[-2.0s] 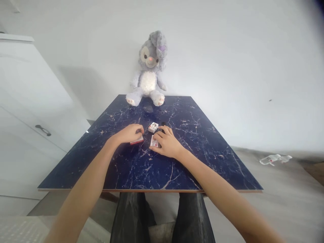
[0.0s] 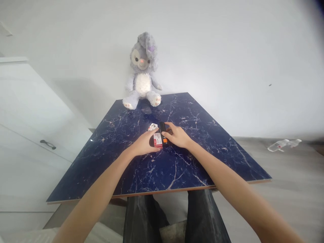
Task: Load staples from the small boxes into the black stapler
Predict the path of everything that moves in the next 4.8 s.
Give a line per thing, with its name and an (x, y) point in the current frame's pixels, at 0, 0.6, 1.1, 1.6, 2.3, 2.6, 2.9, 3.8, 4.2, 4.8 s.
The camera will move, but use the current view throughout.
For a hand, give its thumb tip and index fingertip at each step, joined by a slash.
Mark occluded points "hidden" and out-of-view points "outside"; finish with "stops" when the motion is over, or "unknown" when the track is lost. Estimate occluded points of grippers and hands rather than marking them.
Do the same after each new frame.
black stapler with orange button: (164, 134) (163, 134) (164, 133) (191, 116) (208, 111) (210, 115) (210, 115) (207, 111) (180, 114) (124, 125)
red and white staple box: (157, 140) (157, 139) (157, 138) (187, 121) (202, 118) (203, 118) (204, 118) (201, 118) (178, 122) (119, 132)
red and white staple box: (158, 146) (158, 147) (158, 145) (189, 125) (198, 123) (201, 123) (205, 122) (201, 123) (179, 126) (119, 137)
small white box with black print: (153, 128) (156, 129) (156, 129) (187, 115) (201, 111) (199, 112) (199, 112) (198, 113) (172, 116) (120, 124)
left hand: (160, 150)/(159, 128) (150, 129)/(153, 124) (161, 148)/(153, 123) (192, 130)/(185, 110) (185, 122)/(182, 116) (146, 121)/(144, 120) (145, 118)/(143, 121) (94, 127)/(93, 125) (109, 124)/(109, 122) (111, 123)/(115, 123)
right hand: (163, 133)/(164, 124) (163, 133)/(163, 124) (163, 132)/(165, 123) (191, 116)/(197, 112) (210, 111)/(215, 104) (192, 113)/(191, 113) (170, 120)/(173, 125) (207, 114)/(211, 113) (183, 117)/(183, 115) (122, 130)/(125, 122)

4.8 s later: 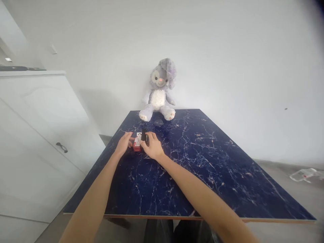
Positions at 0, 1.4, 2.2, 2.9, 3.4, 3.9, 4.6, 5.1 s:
black stapler with orange button: (144, 138) (143, 141) (145, 141) (151, 138) stops
red and white staple box: (137, 143) (135, 141) (137, 138) (150, 145) (148, 145) (140, 139) stops
left hand: (131, 134)/(133, 134) (131, 137)/(132, 138) (138, 137)/(137, 133) (147, 146)/(149, 143) (144, 143)/(145, 140) (135, 136)/(134, 133) (137, 136)/(136, 131) (140, 138)/(138, 132)
right hand: (142, 142)/(144, 134) (145, 130)/(146, 136) (147, 140)/(149, 129) (155, 147)/(150, 139) (148, 148)/(148, 141) (150, 147)/(150, 136) (151, 144)/(148, 141) (153, 147)/(150, 145)

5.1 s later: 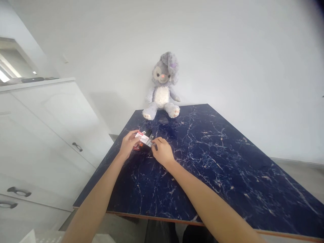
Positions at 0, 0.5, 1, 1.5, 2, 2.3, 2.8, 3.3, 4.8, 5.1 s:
red and white staple box: (143, 138) (143, 138) (144, 139) (144, 139) (150, 139) (150, 137) (152, 139) (153, 143) (130, 138) (128, 136)
left hand: (141, 137)/(139, 131) (141, 137)/(140, 132) (142, 138)/(141, 133) (142, 138)/(141, 133) (144, 137)/(139, 137) (144, 138)/(139, 138) (149, 143)/(147, 137) (154, 148)/(152, 134) (136, 137)/(136, 135) (146, 144)/(145, 134)
right hand: (154, 145)/(152, 143) (153, 145)/(151, 144) (154, 145)/(153, 142) (154, 145)/(150, 144) (168, 136)/(167, 132) (165, 138)/(159, 136) (163, 135)/(161, 133) (160, 136)/(158, 136) (155, 142)/(158, 143) (156, 142)/(157, 139)

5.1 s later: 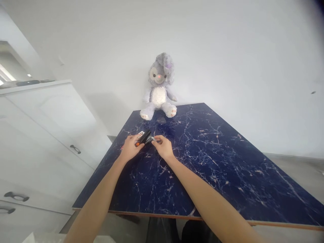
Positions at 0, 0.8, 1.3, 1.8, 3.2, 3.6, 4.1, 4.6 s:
red and white staple box: (126, 138) (120, 133) (142, 139) (146, 142) (153, 146) (153, 145) (125, 136) hidden
left hand: (144, 144)/(142, 135) (120, 133)/(119, 128) (139, 139)/(140, 134) (143, 143)/(146, 137) (151, 151)/(153, 142) (152, 152)/(153, 140) (121, 137)/(123, 133) (136, 143)/(138, 142)
right hand: (153, 142)/(154, 139) (156, 142)/(156, 142) (156, 138)/(155, 136) (155, 136)/(155, 137) (160, 134)/(159, 139) (159, 135)/(157, 138) (155, 139)/(153, 139) (154, 142)/(152, 135)

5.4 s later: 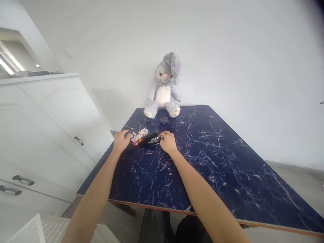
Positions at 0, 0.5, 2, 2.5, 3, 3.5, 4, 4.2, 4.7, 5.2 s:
red and white staple box: hidden (127, 133) (148, 138) (149, 136) (147, 136) (146, 135) (148, 135) (148, 135) (150, 135) (126, 136)
left hand: (130, 134)/(130, 131) (128, 135)/(126, 132) (143, 138)/(143, 136) (143, 136)/(142, 135) (143, 135)/(143, 132) (141, 134)/(141, 132) (142, 134)/(142, 133) (142, 135)/(143, 132) (145, 139)/(146, 132) (124, 136)/(124, 134)
right hand: (164, 138)/(159, 137) (163, 134)/(161, 132) (156, 135)/(156, 133) (158, 133)/(158, 136) (158, 136)/(154, 135) (157, 138)/(151, 137) (157, 136)/(156, 131) (158, 135)/(157, 132) (156, 136)/(154, 132) (167, 138)/(169, 130)

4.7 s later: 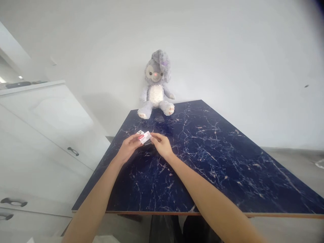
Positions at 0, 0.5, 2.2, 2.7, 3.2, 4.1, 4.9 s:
black stapler with orange button: (147, 143) (147, 142) (151, 143) (160, 147) stops
red and white staple box: (145, 138) (121, 142) (119, 144) (119, 144) (119, 144) (130, 141) hidden
red and white staple box: hidden (132, 144) (132, 144) (138, 145) (146, 147) stops
left hand: (141, 142)/(141, 136) (119, 142)/(119, 140) (151, 149)/(149, 138) (141, 142)/(142, 136) (149, 149)/(148, 145) (133, 143)/(127, 140) (140, 135)/(141, 131)
right hand: (152, 139)/(149, 135) (164, 139)/(165, 130) unknown

